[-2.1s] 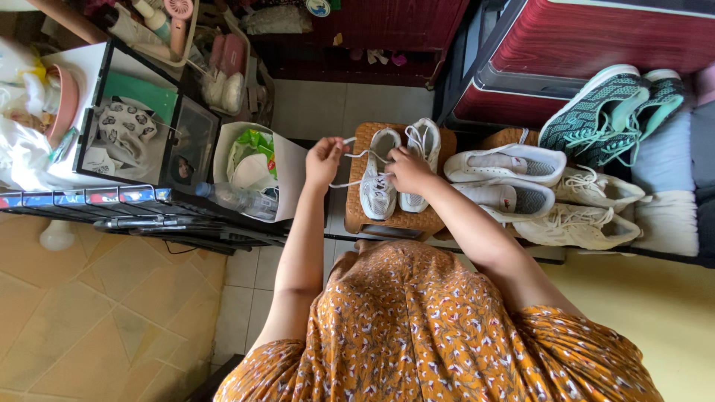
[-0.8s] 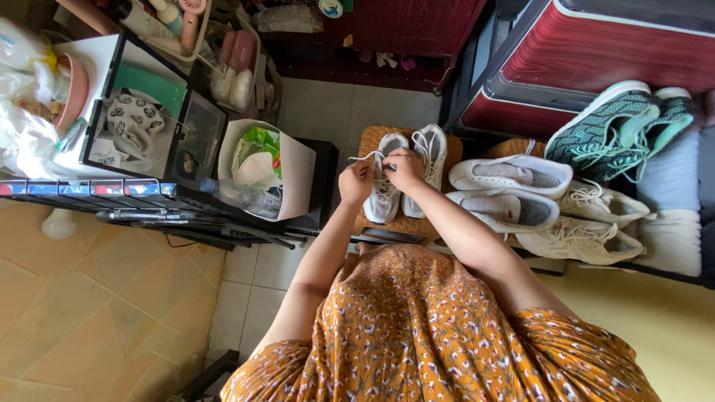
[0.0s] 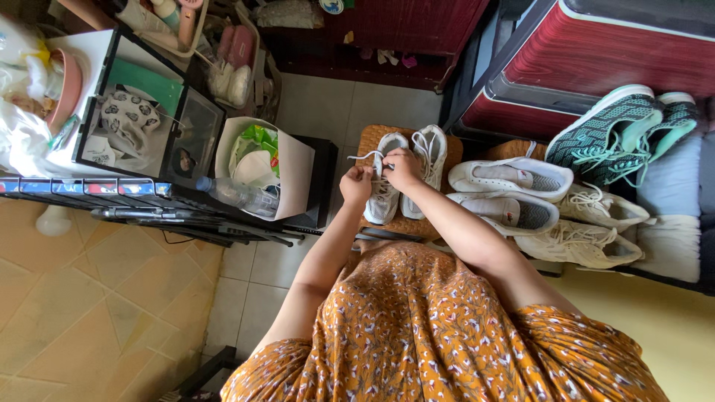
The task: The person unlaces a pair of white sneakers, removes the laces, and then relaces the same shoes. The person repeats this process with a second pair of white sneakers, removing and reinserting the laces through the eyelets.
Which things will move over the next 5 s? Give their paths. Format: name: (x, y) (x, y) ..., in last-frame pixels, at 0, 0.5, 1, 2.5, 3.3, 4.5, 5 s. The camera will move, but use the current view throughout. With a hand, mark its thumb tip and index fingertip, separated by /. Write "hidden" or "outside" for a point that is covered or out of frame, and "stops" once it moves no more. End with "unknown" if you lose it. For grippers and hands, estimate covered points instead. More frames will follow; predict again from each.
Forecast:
white running sneaker lace: (370, 157) (370, 156) (369, 156) (420, 149) (383, 174) (386, 175) (391, 182)
left hand: (369, 169)/(368, 170) (369, 164)/(367, 165) (375, 167)/(371, 165) (382, 172)/(383, 166) (384, 166)/(380, 163) (370, 168)/(373, 166) (366, 175)/(364, 172)
right hand: (383, 172)/(384, 165) (383, 172)/(383, 167) (385, 169)/(383, 165) (459, 122)/(461, 121) (389, 173)/(385, 156) (394, 182)/(407, 187) (435, 197)/(444, 191)

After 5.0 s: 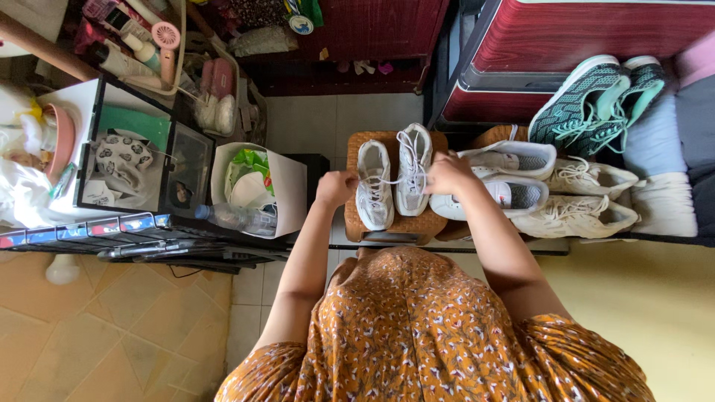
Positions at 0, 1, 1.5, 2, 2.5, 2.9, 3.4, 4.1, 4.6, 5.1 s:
white running sneaker lace: (382, 182) (376, 177) (376, 174) (374, 174) (368, 179) (369, 178) (373, 177) (373, 182) (377, 181) (376, 165)
left hand: (357, 179)/(355, 177) (372, 165)/(368, 164) (372, 175)/(375, 172) (373, 176)/(368, 170) (368, 175)/(365, 162) (362, 174)/(365, 164) (336, 183)/(338, 180) (386, 190)/(343, 158) (384, 196)/(345, 156) (385, 185)/(380, 147)
right hand: (427, 190)/(435, 183) (383, 161)/(383, 169) (380, 173)/(378, 170) (377, 170)/(377, 166) (379, 181)/(379, 182) (373, 176)/(378, 174) (399, 170)/(405, 172) (370, 170)/(372, 167) (381, 169)/(373, 165) (419, 150)/(412, 146)

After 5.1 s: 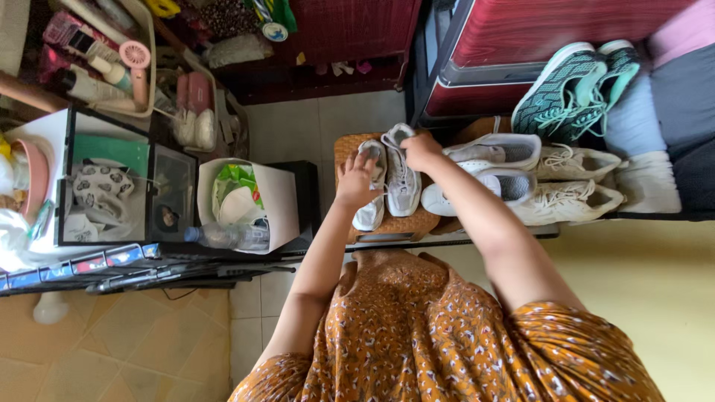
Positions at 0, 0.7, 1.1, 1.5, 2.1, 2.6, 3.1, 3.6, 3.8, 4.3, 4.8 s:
white mesh running sneaker: (370, 185) (364, 183) (364, 183) (364, 187) (366, 167) (376, 166) (376, 166) (376, 166) (375, 168) (373, 174) (500, 155)
white mesh running sneaker: (402, 171) (406, 161) (404, 161) (398, 169) (400, 168) (418, 160) (418, 160) (418, 160) (415, 167) (407, 184) (522, 200)
white leather sneaker without laces: (492, 152) (492, 152) (492, 152) (492, 152) (492, 152) (492, 152) (490, 148) (451, 135) (340, 157) (303, 220) (353, 189)
white leather sneaker without laces: (483, 190) (483, 190) (483, 190) (483, 190) (483, 190) (483, 190) (498, 187) (493, 178) (399, 186) (343, 224) (393, 194)
left hand: (380, 194)/(372, 157) (419, 182)/(387, 151) (415, 180)/(385, 154) (360, 197)/(370, 162) (367, 176)/(372, 145) (460, 165)/(467, 146) (511, 172)/(514, 154) (470, 159)/(463, 147) (375, 160)/(356, 156) (322, 197)/(305, 202) (376, 164)/(362, 161)
right hand: (411, 156)/(403, 152) (398, 149)/(400, 150) (400, 153)/(402, 151) (395, 150)/(397, 151) (399, 158)/(395, 145) (530, 140)/(531, 136) (566, 178)/(568, 173) (511, 141)/(508, 136) (412, 151)/(408, 145) (372, 183)/(383, 165) (494, 166)/(520, 163)

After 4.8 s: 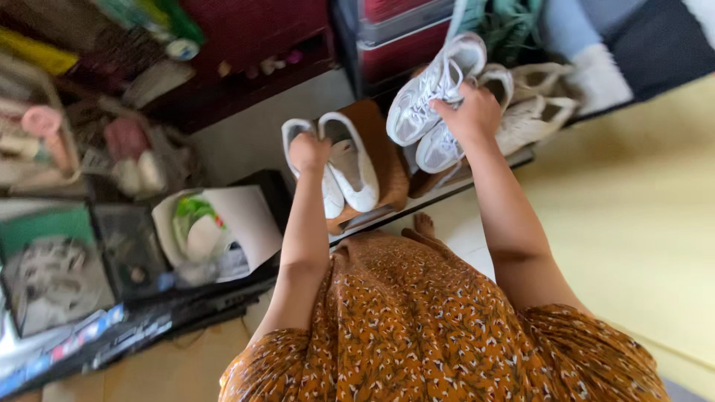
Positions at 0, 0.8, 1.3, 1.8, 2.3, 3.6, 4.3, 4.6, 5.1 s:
white mesh running sneaker: (433, 92) (542, 65) (562, 48) (488, 68) (443, 98) (476, 101) (438, 99) (447, 104) (438, 108)
white mesh running sneaker: (460, 127) (550, 111) (561, 102) (483, 117) (442, 142) (460, 144) (436, 144) stops
white leather sneaker without laces: (313, 170) (340, 165) stops
white leather sneaker without laces: (350, 162) (380, 161) stops
flat white shoelace: (449, 176) (516, 89) (540, 104) hidden (334, 123) hidden (476, 139) (499, 139) (484, 151)
left hand: (326, 138)/(312, 139) (439, 121)/(427, 123) (441, 117)/(428, 120) (422, 60)/(422, 44) (410, 154)/(356, 104) (439, 131)/(424, 108) (444, 155)/(452, 144) (451, 161)/(458, 136) (442, 157)/(447, 133)
right hand: (431, 104)/(455, 94) (533, 84)/(547, 83) (552, 67)/(555, 69) (468, 90)/(470, 87) (427, 118)/(430, 117) (453, 85)/(445, 76) (434, 107)/(435, 103) (433, 114)/(437, 106) (427, 108)/(427, 108)

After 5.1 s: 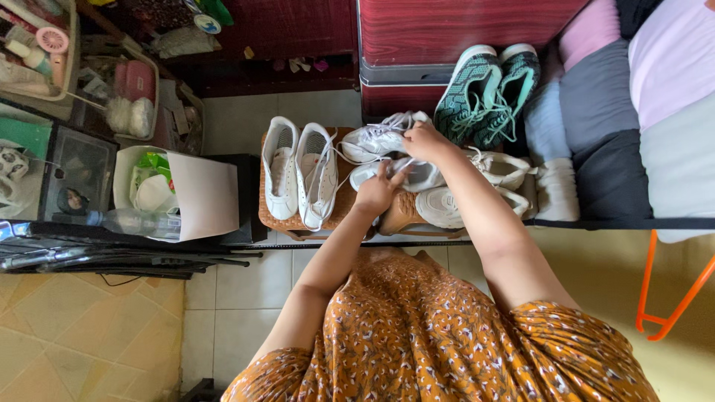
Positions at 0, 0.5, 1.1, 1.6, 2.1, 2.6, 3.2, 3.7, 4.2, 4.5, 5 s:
white mesh running sneaker: (383, 137) (390, 134) (427, 126) stops
white mesh running sneaker: (394, 176) (392, 182) (396, 162) (397, 169) (391, 168) (393, 170) (427, 164) stops
flat white shoelace: (325, 168) (331, 161) (332, 153) (332, 153) (336, 144) (310, 163) (324, 102) (331, 81) (439, 103) (429, 167) (433, 176)
flat white shoelace: hidden hidden hidden hidden (339, 176) (329, 190) (399, 101) (483, 95) (545, 163) (511, 168) (533, 159)
left hand: (400, 189)/(411, 168) (378, 191)/(396, 176) (391, 171)/(405, 155) (387, 182)/(407, 168) (322, 128)/(325, 116) (290, 96)/(285, 74) (232, 156)/(228, 153) (160, 49)/(163, 59) (382, 34)/(384, 33) (410, 127)/(420, 115) (421, 176)/(430, 170)
right hand: (405, 141)/(407, 142) (422, 134)/(416, 129) (446, 146)/(443, 138) (425, 181)/(435, 147) (419, 183)/(423, 143) (409, 152)/(422, 124) outside (542, 9)/(539, 4) (566, 160)/(563, 169) (475, 206)/(501, 213) (441, 187)/(445, 186)

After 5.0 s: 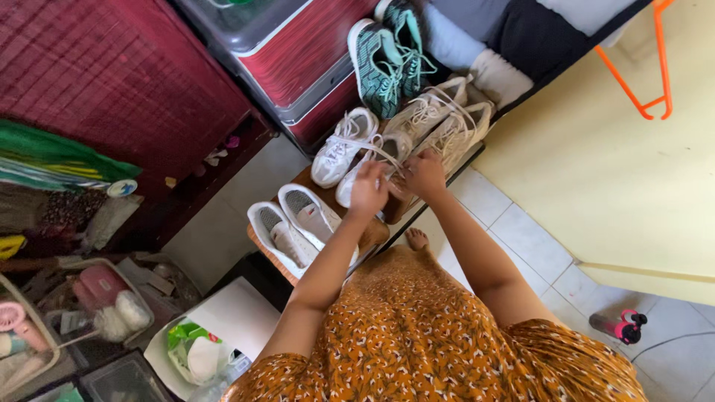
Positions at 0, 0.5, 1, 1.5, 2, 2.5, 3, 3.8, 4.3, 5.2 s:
white leather sneaker without laces: (315, 223) (315, 223) (315, 223) (315, 223) (315, 223) (313, 209) (314, 206) (317, 198) (317, 201) (312, 202)
flat white shoelace: (391, 168) (396, 123) (434, 201) (437, 201) (396, 218) (378, 244) (354, 229) (367, 233) (371, 233) (359, 235)
left hand: (381, 177)/(384, 166) (328, 110)/(330, 105) (433, 192)/(437, 196) (438, 235)/(443, 244) (408, 247)/(406, 245) (327, 230)/(329, 222) (336, 224)/(338, 225) (338, 221)/(336, 217) (334, 215)/(330, 210) (329, 225)/(311, 219)
right hand: (404, 169)/(406, 167) (468, 137)/(468, 137) (446, 168)/(437, 176) (425, 123)/(425, 142) (346, 161)/(343, 171) (349, 221)/(353, 220) (346, 222)/(350, 221) (343, 220)/(351, 211) (341, 222)/(350, 214) (330, 213)/(330, 209)

